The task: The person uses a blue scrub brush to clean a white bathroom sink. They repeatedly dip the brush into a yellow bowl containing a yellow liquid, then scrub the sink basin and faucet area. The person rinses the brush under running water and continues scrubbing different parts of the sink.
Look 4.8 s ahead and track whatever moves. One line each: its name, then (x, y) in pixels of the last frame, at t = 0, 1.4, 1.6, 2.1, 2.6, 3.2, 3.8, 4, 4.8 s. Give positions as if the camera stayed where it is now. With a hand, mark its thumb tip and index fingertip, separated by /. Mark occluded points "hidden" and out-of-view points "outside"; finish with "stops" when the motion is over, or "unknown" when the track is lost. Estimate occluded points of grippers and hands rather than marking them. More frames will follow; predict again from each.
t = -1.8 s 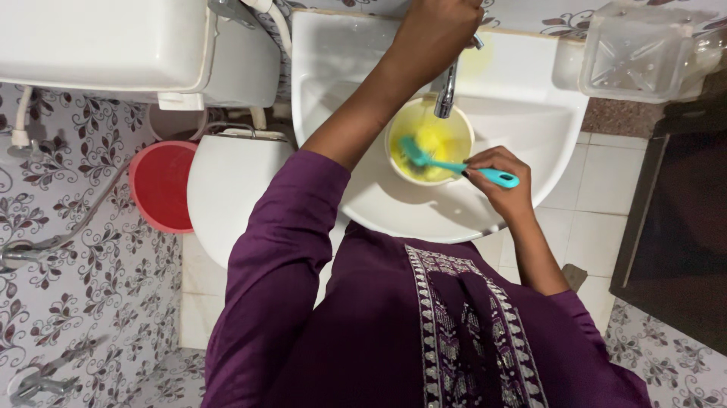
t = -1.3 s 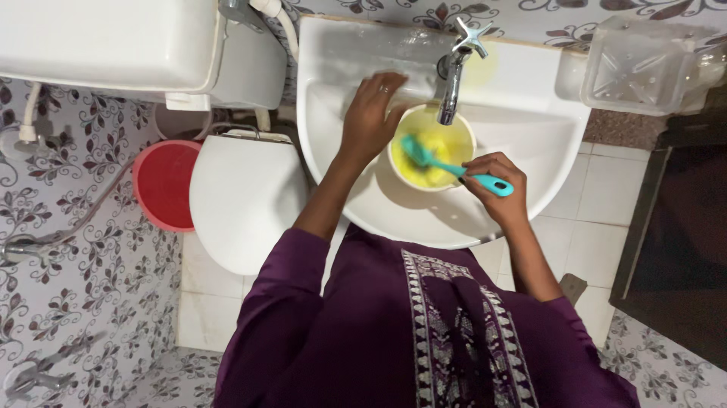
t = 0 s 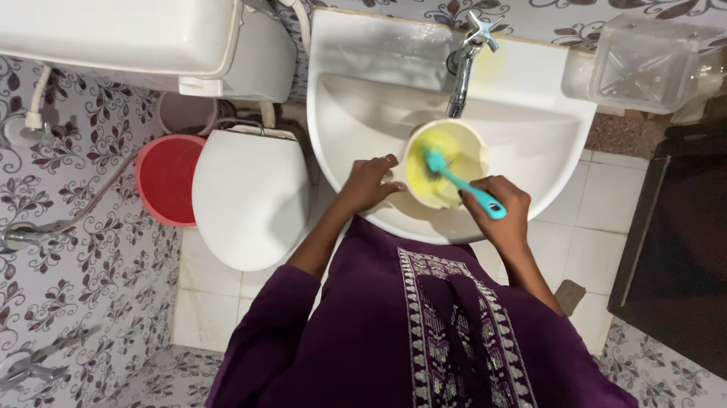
turquoise scrub brush: (463, 185) (458, 169) (459, 171) (461, 168) (463, 164) (459, 167) (458, 155) (461, 169) (459, 163)
pale yellow plastic mug (bowl): (444, 163) (436, 143) stops
left hand: (404, 189)/(396, 162) (398, 170)/(384, 148) (397, 170)/(384, 150) (399, 170)/(386, 148) (400, 169)/(386, 147) (403, 168)/(391, 144) stops
right hand: (467, 194)/(471, 188) (465, 180)/(468, 171) (467, 181)/(470, 171) (469, 178)/(473, 168) (467, 175)/(472, 166) (456, 180)/(463, 168) (459, 163)/(464, 156) (463, 178)/(466, 168) (464, 169)/(469, 161)

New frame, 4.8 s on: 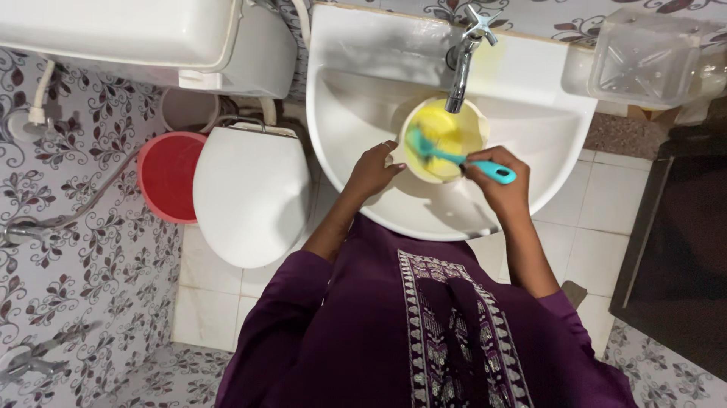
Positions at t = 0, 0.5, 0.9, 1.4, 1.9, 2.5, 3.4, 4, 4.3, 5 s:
turquoise scrub brush: (460, 160) (465, 172) (468, 164) (479, 164) (481, 163) (461, 159) (455, 165) (460, 167) stops
left hand: (405, 166)/(395, 143) (405, 166)/(395, 143) (423, 263)/(427, 225) (325, 257)/(326, 209) (318, 217)/(311, 174) (397, 181)/(383, 144) (396, 170)/(388, 151) stops
right hand: (465, 166)/(470, 159) (464, 180)/(469, 171) (472, 174)/(477, 166) (475, 178)/(483, 166) (479, 174)/(486, 164) (460, 179)/(470, 170) (457, 180)/(464, 170) (468, 172)/(471, 166) stops

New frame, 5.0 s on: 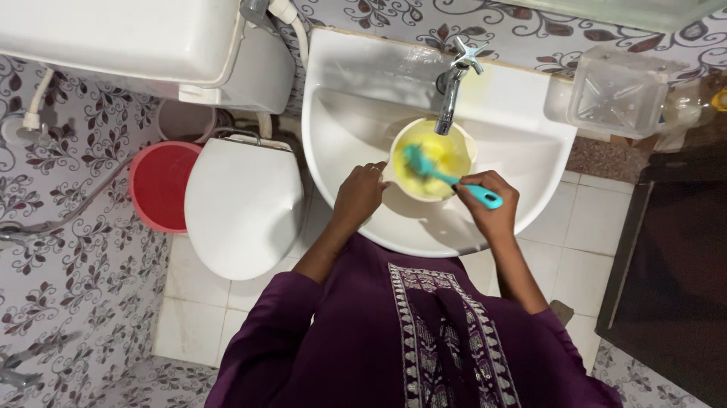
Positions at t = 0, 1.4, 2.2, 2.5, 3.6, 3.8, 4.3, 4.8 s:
turquoise scrub brush: (453, 181) (451, 188) (450, 188) (448, 174) (427, 147) (416, 115) (397, 144) (386, 139)
left hand: (389, 185)/(384, 163) (391, 187)/(386, 164) (392, 187)/(385, 164) (391, 188)/(385, 166) (443, 176)/(447, 142) (436, 149)/(435, 124) (414, 160)/(418, 147) (403, 156)/(409, 135)
right hand: (458, 187)/(462, 182) (453, 193)/(459, 187) (448, 193)/(452, 187) (449, 186)/(456, 180) (426, 171)/(438, 162) (419, 148)/(429, 136) (396, 179)/(404, 167) (388, 172)/(397, 158)

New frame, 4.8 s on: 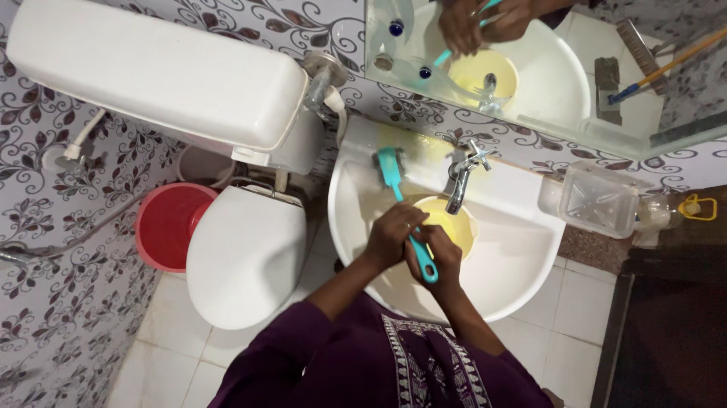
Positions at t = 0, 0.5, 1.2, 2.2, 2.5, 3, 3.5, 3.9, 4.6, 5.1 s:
turquoise scrub brush: (407, 215) (411, 193) (416, 196) (500, 264) (482, 267) (494, 227) (509, 233) (493, 255) (471, 277) (461, 263)
left hand: (418, 230)/(426, 214) (428, 208)/(430, 195) (429, 211)/(432, 197) (515, 289)/(532, 260) (499, 286)/(499, 277) (506, 264)/(506, 251) (517, 269)/(513, 255) (496, 289)/(501, 275) (477, 312)/(477, 304) (440, 273)/(449, 251)
right hand: (407, 243)/(415, 233) (411, 221)/(418, 209) (409, 220)/(419, 211) (499, 293)/(530, 284) (483, 294)/(498, 269) (475, 266)/(487, 235) (500, 259)/(507, 237) (486, 278)/(491, 259) (465, 289)/(474, 274) (464, 276)/(470, 265)

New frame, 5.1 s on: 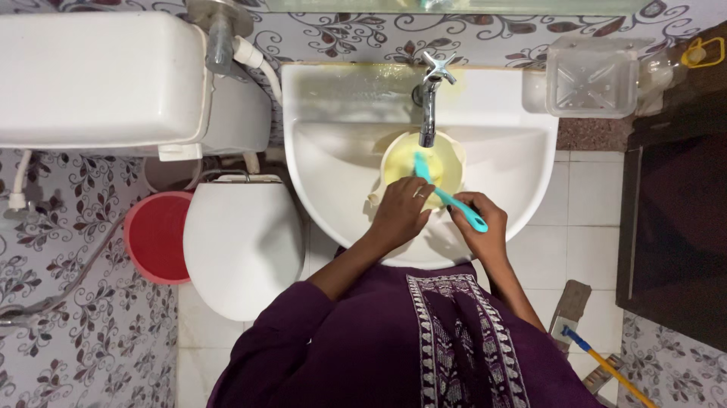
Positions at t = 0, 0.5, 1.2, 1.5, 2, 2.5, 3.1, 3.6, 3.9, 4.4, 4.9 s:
turquoise scrub brush: (448, 197) (470, 206) (509, 153) (503, 137) (531, 136) (546, 140) (569, 155) (514, 161) (490, 140) (471, 151) (502, 163)
left hand: (427, 215)/(431, 189) (458, 240)/(477, 217) (529, 171)/(525, 152) (511, 156)/(510, 140) (517, 154)/(521, 136) (533, 175)/(534, 145) (554, 177)/(558, 158) (508, 161)/(509, 154) (482, 139)/(488, 136) (469, 164)/(473, 160) (508, 178)/(507, 163)
right hand: (454, 210)/(458, 196) (511, 224)/(497, 211) (514, 178)/(556, 145) (496, 168)/(499, 150) (530, 168)/(534, 149) (550, 172)/(550, 154) (568, 182)/(567, 165) (510, 193)/(509, 177) (485, 173)/(486, 156) (466, 188)/(464, 172) (496, 193)/(493, 180)

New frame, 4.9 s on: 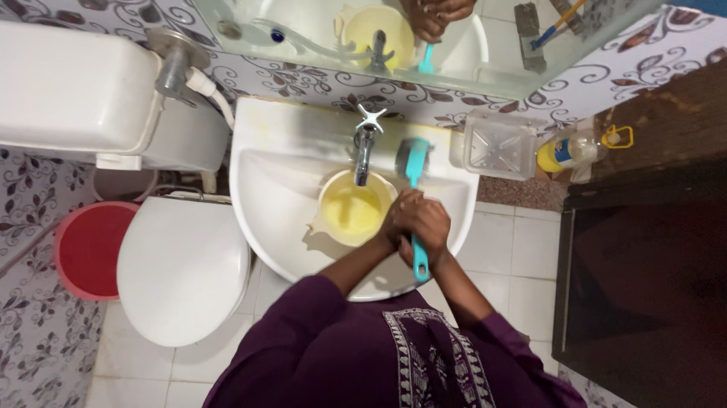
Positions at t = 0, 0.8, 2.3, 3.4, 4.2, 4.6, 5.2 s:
turquoise scrub brush: (417, 209) (429, 194) (374, 214) (361, 246) (368, 229) (366, 236) (331, 219)
pale yellow plastic mug (bowl): (356, 206) (356, 206) (356, 206) (356, 206) (352, 208) (349, 209) (320, 214)
left hand: (430, 224)/(429, 210) (436, 212)/(437, 193) (392, 221)/(391, 206) (377, 265)/(375, 247) (325, 222)/(308, 195) (302, 206)/(308, 199) (338, 247)/(329, 218)
right hand: (398, 234)/(397, 222) (413, 217)/(412, 209) (344, 239)/(347, 230) (339, 255)/(342, 247) (368, 242)/(378, 233) (383, 245)/(382, 238) (338, 241)/(346, 230)

